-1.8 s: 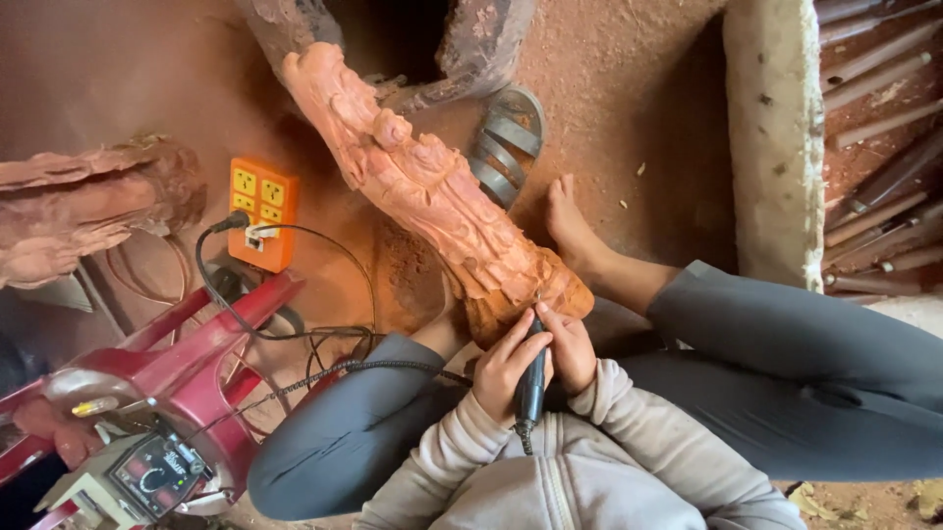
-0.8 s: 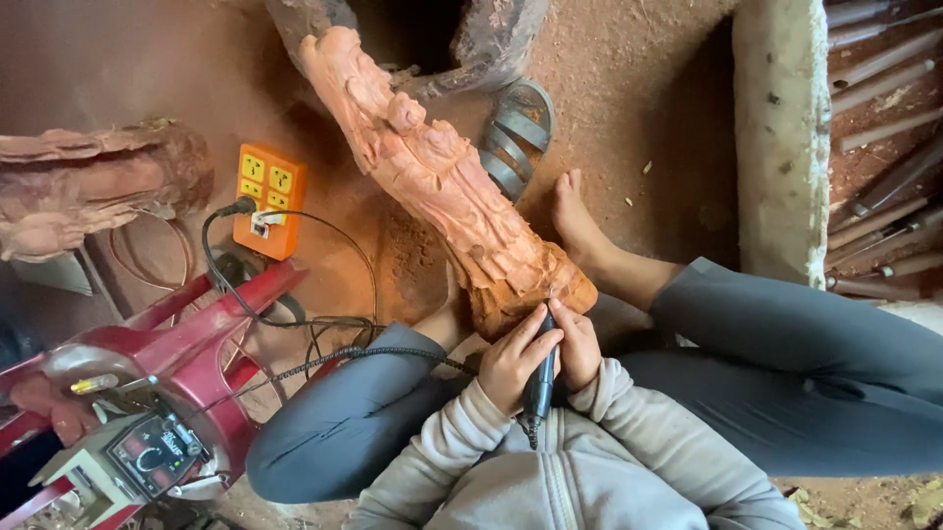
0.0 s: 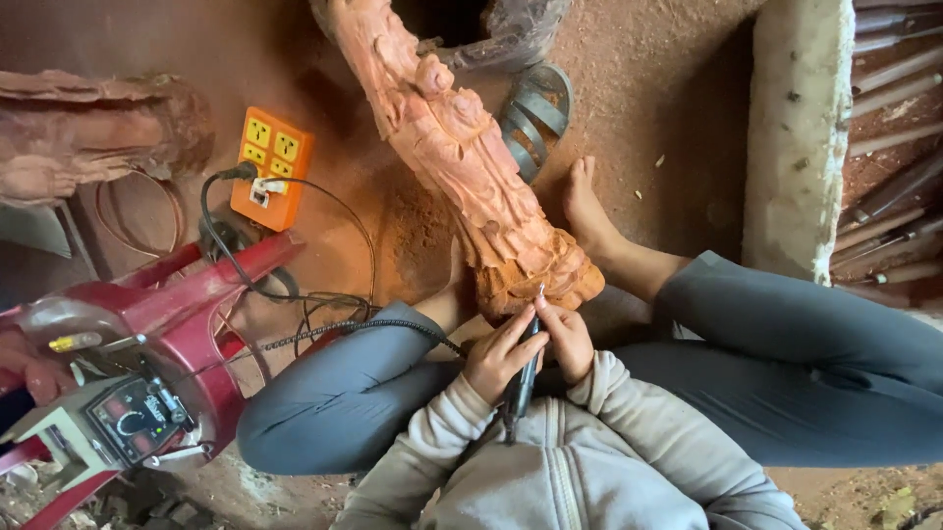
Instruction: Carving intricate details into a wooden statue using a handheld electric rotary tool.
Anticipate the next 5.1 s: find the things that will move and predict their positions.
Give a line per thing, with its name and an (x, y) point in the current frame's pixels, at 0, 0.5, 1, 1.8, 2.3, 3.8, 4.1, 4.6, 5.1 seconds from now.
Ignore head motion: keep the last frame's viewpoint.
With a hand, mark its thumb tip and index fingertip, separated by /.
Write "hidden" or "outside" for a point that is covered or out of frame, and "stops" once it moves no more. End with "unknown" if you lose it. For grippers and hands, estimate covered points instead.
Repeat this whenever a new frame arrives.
black handheld rotary tool: (525, 365) (522, 370) (535, 358) (521, 358) (518, 372) (507, 379) (488, 378) (491, 398) (537, 360)
left hand: (545, 339)/(550, 329) (535, 346)/(539, 333) (549, 335)/(554, 321) (538, 335)/(547, 323) (529, 351)/(534, 336) (519, 363)/(524, 349) (514, 369)/(520, 358) (515, 385)/(522, 370) (555, 349)/(557, 332)
right hand: (537, 299)/(529, 325) (525, 303)/(521, 331) (547, 291)/(541, 322) (538, 289)/(533, 319) (519, 308)/(517, 335) (512, 313)/(512, 340) (512, 319)/(512, 347) (505, 334)/(509, 358) (548, 293)/(540, 319)

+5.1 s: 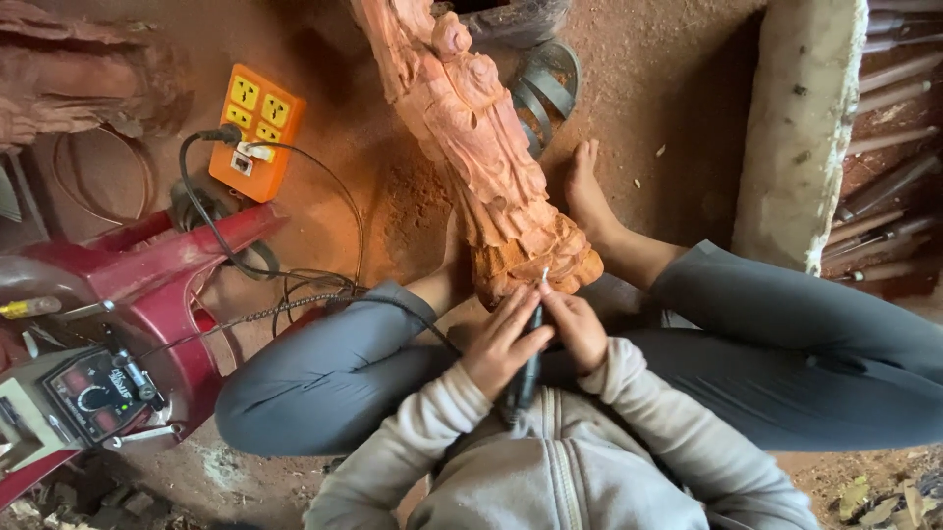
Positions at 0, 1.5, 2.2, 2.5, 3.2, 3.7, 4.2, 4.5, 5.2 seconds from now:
black handheld rotary tool: (529, 353) (644, 294) (647, 298) (642, 309) (631, 321) (614, 340) (495, 328) (496, 323) (542, 327)
left hand: (550, 341)/(554, 324) (633, 293)/(638, 271) (638, 294)/(642, 272) (642, 262)/(631, 276) (643, 270)/(627, 285) (632, 307)/(624, 306) (524, 324)/(524, 285) (517, 319)/(528, 311) (557, 318)/(565, 288)
right hand: (540, 286)/(530, 313) (596, 133)/(591, 133) (593, 129)/(610, 131) (590, 124)/(608, 129) (592, 123)/(606, 127) (590, 130)/(603, 135) (517, 272)/(510, 289) (510, 266)/(506, 292) (590, 167)/(581, 161)

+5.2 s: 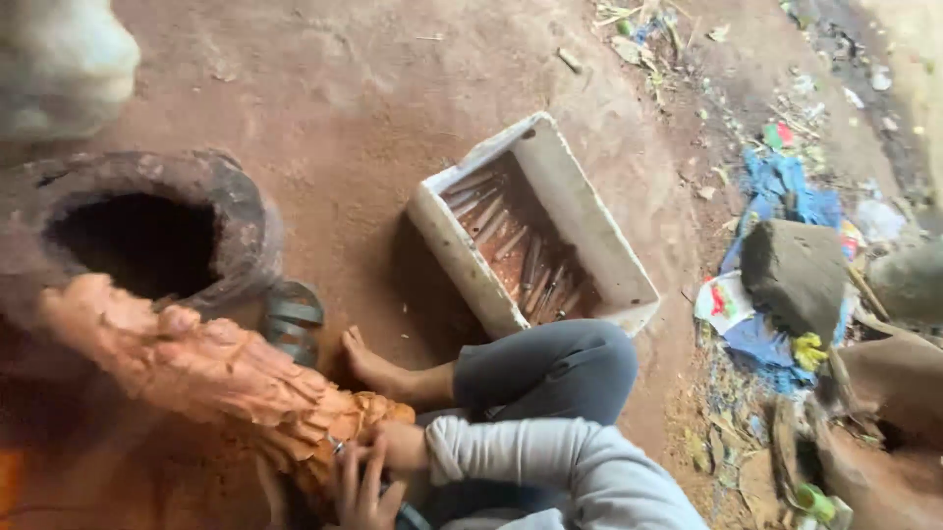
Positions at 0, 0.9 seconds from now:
black handheld rotary tool: (389, 495) (417, 471)
left hand: (395, 476)/(381, 447) (417, 442)/(415, 454)
right hand: (345, 342)/(338, 341) (361, 462)/(375, 457)

